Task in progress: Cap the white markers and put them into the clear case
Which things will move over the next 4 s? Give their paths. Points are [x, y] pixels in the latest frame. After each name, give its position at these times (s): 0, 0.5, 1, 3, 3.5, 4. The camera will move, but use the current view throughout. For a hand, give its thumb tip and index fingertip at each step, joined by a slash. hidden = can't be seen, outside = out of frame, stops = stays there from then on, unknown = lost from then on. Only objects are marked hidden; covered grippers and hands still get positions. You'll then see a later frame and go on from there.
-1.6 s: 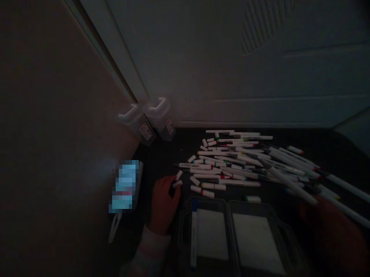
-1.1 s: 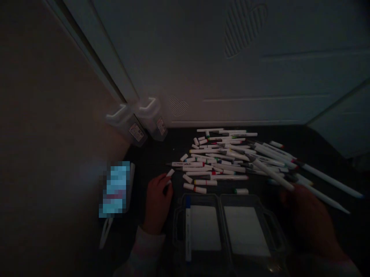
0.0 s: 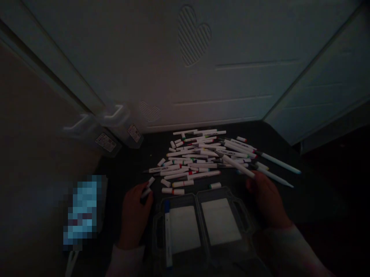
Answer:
white marker with gray tip: [238, 165] [236, 165] [236, 165] hidden hidden [249, 164]

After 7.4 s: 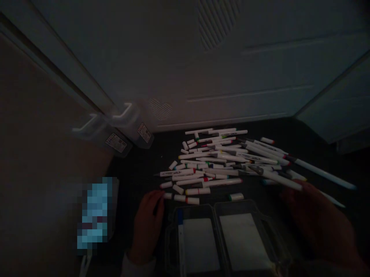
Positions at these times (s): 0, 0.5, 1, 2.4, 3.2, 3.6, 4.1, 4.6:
white marker with gray tip: hidden hidden [273, 179] [286, 173] outside [283, 133] [234, 139] [237, 143]

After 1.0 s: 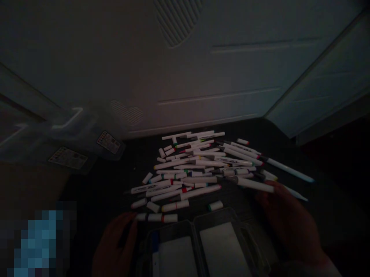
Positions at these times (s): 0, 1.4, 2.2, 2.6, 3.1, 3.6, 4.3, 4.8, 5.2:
white marker with gray tip: [250, 184] [260, 177] outside [255, 139] [211, 145] [214, 148] [212, 153] [213, 150] [214, 148]
white marker with yellow end: hidden hidden hidden hidden hidden [171, 163] [176, 161] [169, 163] [158, 167]
right hand: [274, 187]/[264, 185] [279, 190]/[275, 189] [333, 170]/[318, 162] [242, 155]/[239, 157] [212, 155]/[212, 158] [214, 159]/[213, 162] [213, 160]/[216, 166] [213, 158]/[215, 163] [213, 158]/[212, 159]

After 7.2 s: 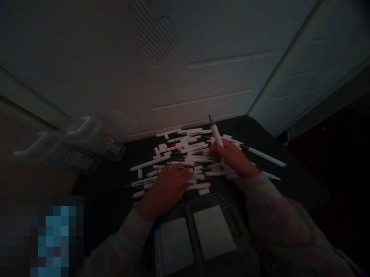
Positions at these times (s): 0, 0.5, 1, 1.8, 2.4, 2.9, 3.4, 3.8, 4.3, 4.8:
white marker with gray tip: [216, 134] [242, 123] [230, 127] [190, 157] [229, 130] [214, 139] [215, 135] [222, 133] [249, 123] [255, 124]
left hand: [188, 184]/[193, 176] [182, 183]/[186, 175] [173, 179]/[174, 169] [174, 178]/[174, 167] stops
right hand: [211, 146]/[211, 153] [232, 130]/[230, 135] [226, 132]/[223, 142] [192, 164]/[195, 165] [221, 136]/[217, 143] [215, 147]/[216, 149] [216, 144]/[217, 146] [224, 142]/[224, 144] [234, 128]/[238, 137] [239, 127]/[244, 138]

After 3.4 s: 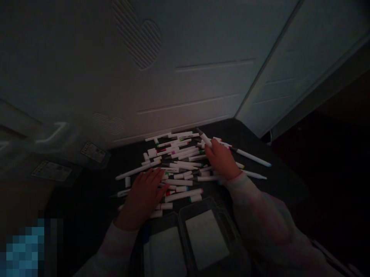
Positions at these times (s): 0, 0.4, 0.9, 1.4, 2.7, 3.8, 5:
white marker with gray tip: [205, 138] [211, 136] [236, 126] [242, 127] [214, 147] [214, 138] [203, 145]
left hand: [166, 185]/[165, 173] [166, 186]/[165, 173] [166, 186]/[165, 173] [166, 186]/[165, 173] [167, 186]/[165, 173] [142, 174]/[140, 166] [115, 180]/[115, 175]
right hand: [206, 147]/[207, 149] [213, 145]/[214, 147] [222, 132]/[227, 141] [227, 131]/[232, 142] [220, 145]/[207, 145] [214, 137]/[208, 142] [203, 145]/[196, 151]

